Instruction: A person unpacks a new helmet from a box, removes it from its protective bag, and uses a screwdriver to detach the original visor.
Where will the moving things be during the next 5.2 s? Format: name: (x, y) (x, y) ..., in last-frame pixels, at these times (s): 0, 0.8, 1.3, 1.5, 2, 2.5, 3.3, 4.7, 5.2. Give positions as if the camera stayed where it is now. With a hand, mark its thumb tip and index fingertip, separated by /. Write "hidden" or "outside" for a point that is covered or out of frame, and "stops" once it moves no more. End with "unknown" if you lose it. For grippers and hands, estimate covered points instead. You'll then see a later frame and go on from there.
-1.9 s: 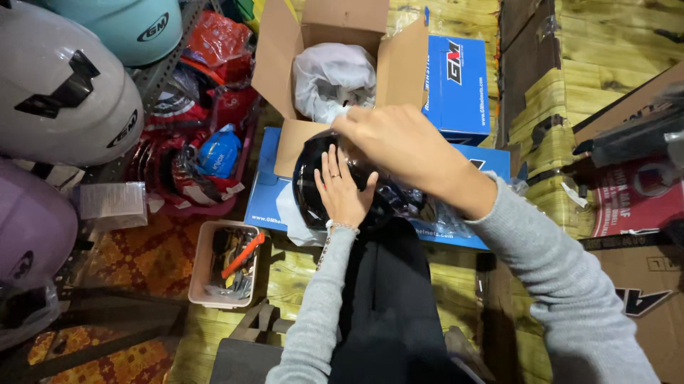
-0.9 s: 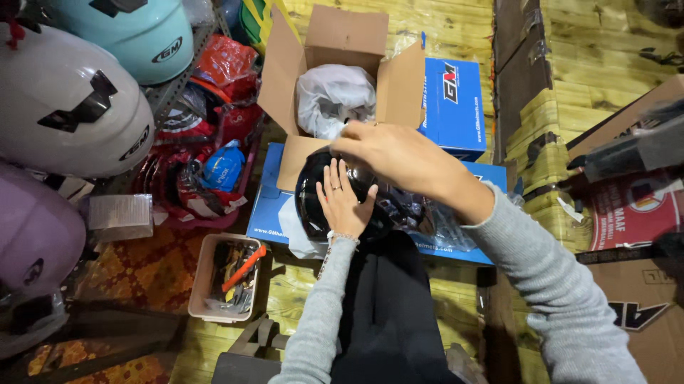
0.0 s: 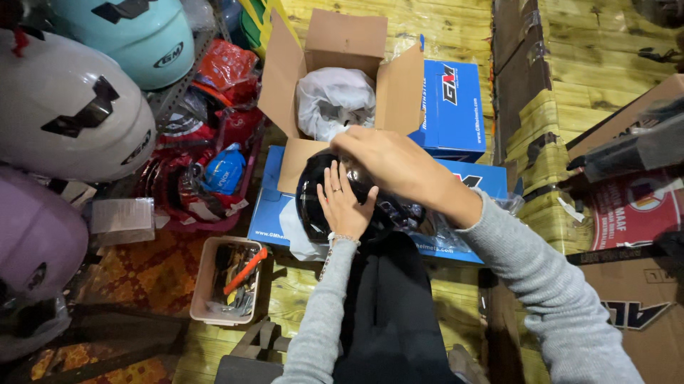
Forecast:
yellow-capped screwdriver: hidden (359, 131) (355, 153) (357, 150) (355, 146) (353, 146) (351, 144) (460, 213) (447, 223)
left hand: (379, 196)/(344, 169) (381, 194)/(344, 168) (381, 194)/(343, 168) (381, 194)/(343, 167) (381, 193)/(343, 167) (382, 193)/(343, 167) (381, 191)/(342, 166) (367, 191)/(329, 165) (306, 216)/(286, 233)
right hand: (362, 174)/(343, 157) (346, 147)/(375, 131) (358, 153)/(362, 137) (344, 140)/(372, 129) (343, 146)/(371, 129) (349, 157)/(362, 134) (348, 168)/(352, 140) (435, 166)/(433, 176) (422, 190)/(417, 190)

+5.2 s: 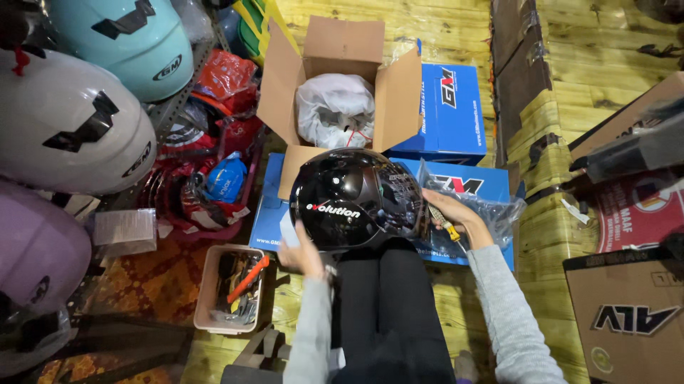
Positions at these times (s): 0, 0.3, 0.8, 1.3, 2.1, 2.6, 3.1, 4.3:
glossy black helmet: (356, 199) (356, 199) (357, 192) (366, 198) (339, 213) (352, 230) (356, 225) (353, 192)
yellow-capped screwdriver: (448, 227) (446, 229) (450, 228) (432, 236) (430, 215) (426, 219) (432, 241) (417, 152)
left hand: (305, 223)/(287, 241) (307, 235)/(329, 237) (300, 235)/(319, 222) (307, 200)/(331, 199) (340, 224)/(331, 220) (323, 228)/(313, 219) (321, 229)/(309, 213) (306, 193)/(318, 195)
right hand: (421, 194)/(417, 195) (418, 196)/(413, 189) (431, 189)/(423, 191) (407, 194)/(398, 198) (400, 197)/(409, 192) (408, 191)/(407, 173) (412, 206)/(400, 192) (385, 163)/(389, 139)

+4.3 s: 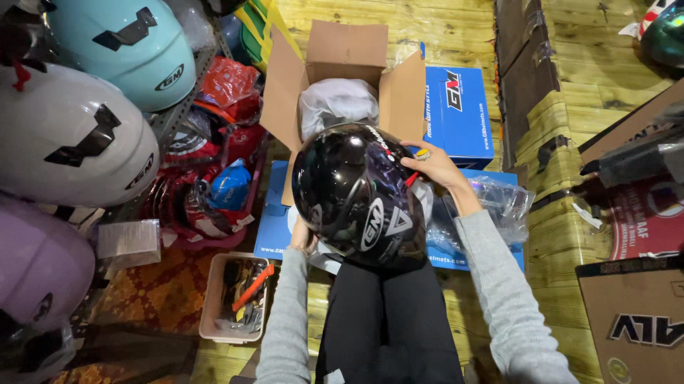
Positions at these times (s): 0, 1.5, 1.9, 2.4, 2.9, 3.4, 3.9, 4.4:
glossy black helmet: (358, 196) (344, 197) (352, 198) (357, 198) (355, 188) stops
yellow-capped screwdriver: (422, 156) (414, 212) (420, 185) (431, 190) (428, 197) (431, 212) (466, 169) (391, 182)
left hand: (311, 198)/(322, 200) (320, 189)/(310, 162) (326, 200)/(311, 182) (348, 219)/(299, 187) (362, 219)/(316, 174) (344, 215)/(331, 187) (335, 198)/(333, 184) (346, 195)/(327, 181)
right hand: (390, 166)/(393, 143) (395, 228)/(398, 190) (398, 206)/(392, 174) (409, 224)/(403, 173) (406, 229)/(409, 178) (413, 236)/(414, 195) (456, 186)/(462, 159) (396, 191)/(410, 167)

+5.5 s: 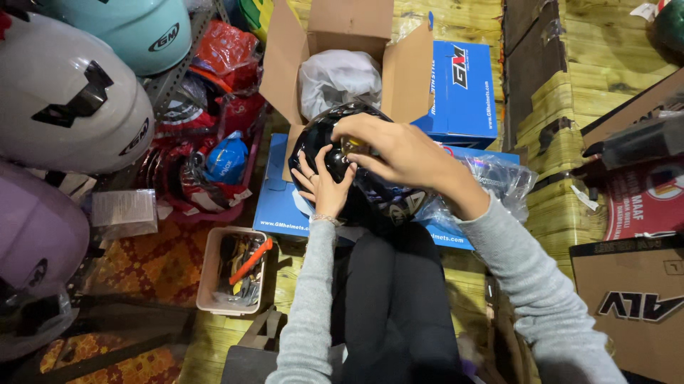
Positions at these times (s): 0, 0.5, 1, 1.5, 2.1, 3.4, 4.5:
left hand: (359, 170)/(331, 150) (361, 171)/(332, 149) (348, 170)/(340, 149) (347, 171)/(352, 156) (351, 168)/(357, 153) (350, 169)/(353, 164) (348, 165)/(344, 160)
right hand: (347, 159)/(334, 137) (347, 149)/(353, 140) (339, 146)/(356, 130) (344, 155)/(369, 126) (352, 154)/(361, 146) (352, 160)/(344, 154) (340, 170)/(332, 159)

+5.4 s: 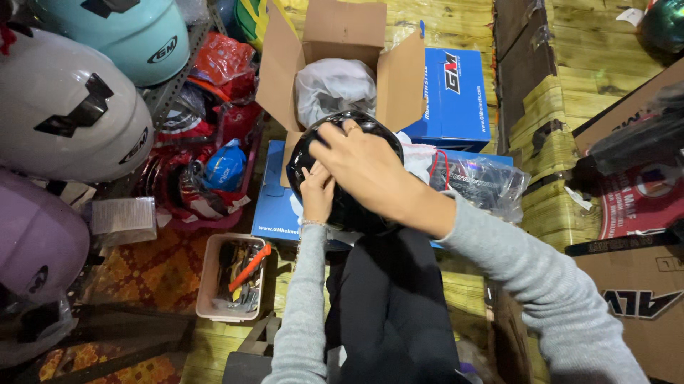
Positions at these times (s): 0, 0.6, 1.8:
right hand: (325, 163)/(333, 162) (329, 176)/(314, 156) (375, 203)/(360, 170)

